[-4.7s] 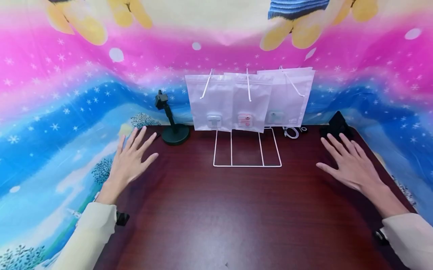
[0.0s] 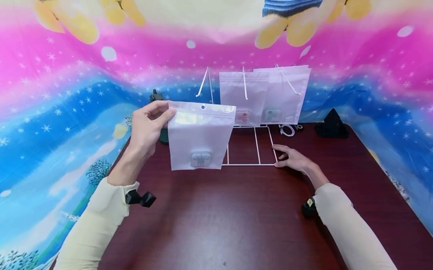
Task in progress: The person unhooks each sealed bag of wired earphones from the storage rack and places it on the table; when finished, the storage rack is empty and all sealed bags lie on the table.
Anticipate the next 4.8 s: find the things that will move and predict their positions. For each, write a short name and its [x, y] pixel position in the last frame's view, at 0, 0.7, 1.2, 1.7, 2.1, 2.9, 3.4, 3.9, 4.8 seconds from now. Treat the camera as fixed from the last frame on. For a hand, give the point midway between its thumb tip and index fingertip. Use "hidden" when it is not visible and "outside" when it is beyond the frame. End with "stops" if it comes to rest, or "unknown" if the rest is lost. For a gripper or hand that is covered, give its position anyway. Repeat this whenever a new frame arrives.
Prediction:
sealed bag with white earphones: [200, 137] [209, 151] [210, 151] [212, 157] [213, 159] [214, 163] stops
left hand: [172, 106] [181, 126] [185, 123] [189, 130] [191, 134] [190, 133] [198, 114] [213, 92] [222, 85]

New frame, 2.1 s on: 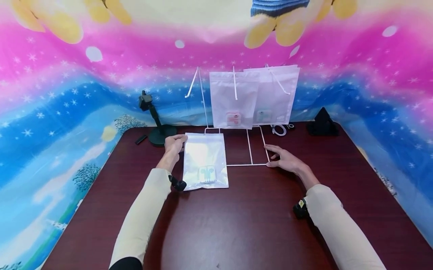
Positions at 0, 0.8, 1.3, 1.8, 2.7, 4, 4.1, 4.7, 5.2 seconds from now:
sealed bag with pink earphones: [233, 100] [233, 100] [233, 100] [233, 100] [231, 104] [231, 128] [231, 129] [232, 133] [211, 146]
left hand: [183, 135] [181, 135] [189, 115] [204, 93] [212, 85] [209, 103] [209, 104] [208, 110] [181, 116]

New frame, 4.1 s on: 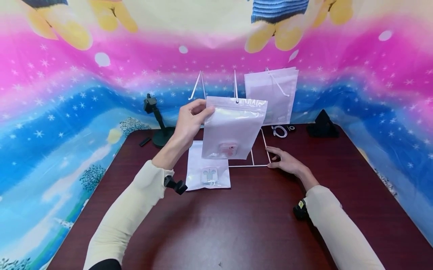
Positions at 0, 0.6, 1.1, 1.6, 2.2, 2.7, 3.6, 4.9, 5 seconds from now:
sealed bag with pink earphones: [232, 129] [233, 132] [213, 143] [176, 150] [148, 160] [149, 159] [161, 172] [166, 169] [166, 169]
left hand: [211, 106] [210, 112] [185, 117] [148, 129] [122, 139] [124, 136] [141, 149] [183, 132] [190, 137]

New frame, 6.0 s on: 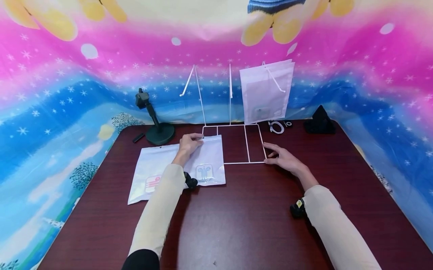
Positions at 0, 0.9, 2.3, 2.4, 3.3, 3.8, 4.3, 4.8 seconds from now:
sealed bag with mint green earphones: [266, 93] [266, 93] [269, 99] [269, 101] [279, 113] [285, 123] [287, 131] [274, 152]
right hand: [260, 152] [278, 122] [281, 80] [282, 79] [295, 86] [302, 94] [307, 102] [287, 126]

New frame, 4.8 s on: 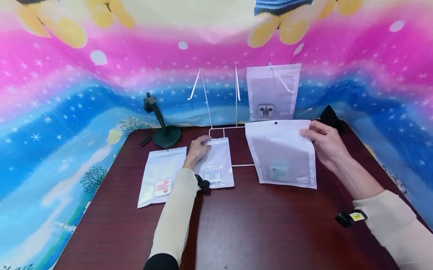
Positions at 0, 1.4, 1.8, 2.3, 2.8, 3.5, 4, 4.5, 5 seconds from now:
sealed bag with mint green earphones: [283, 153] [269, 159] stops
sealed bag with black earphones: [273, 93] [273, 93] [273, 93] [273, 93] [273, 93] [273, 93] [275, 96] [284, 109] [293, 117]
right hand: [296, 127] [278, 134] [279, 135] [288, 131] [300, 97] [294, 73] [292, 76] [302, 81] [311, 90]

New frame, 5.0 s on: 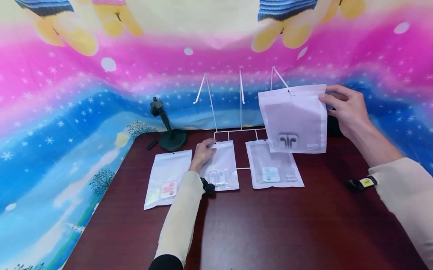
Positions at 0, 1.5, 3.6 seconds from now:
sealed bag with black earphones: [295, 120] [339, 156] [327, 165]
right hand: [315, 93] [358, 127] unknown

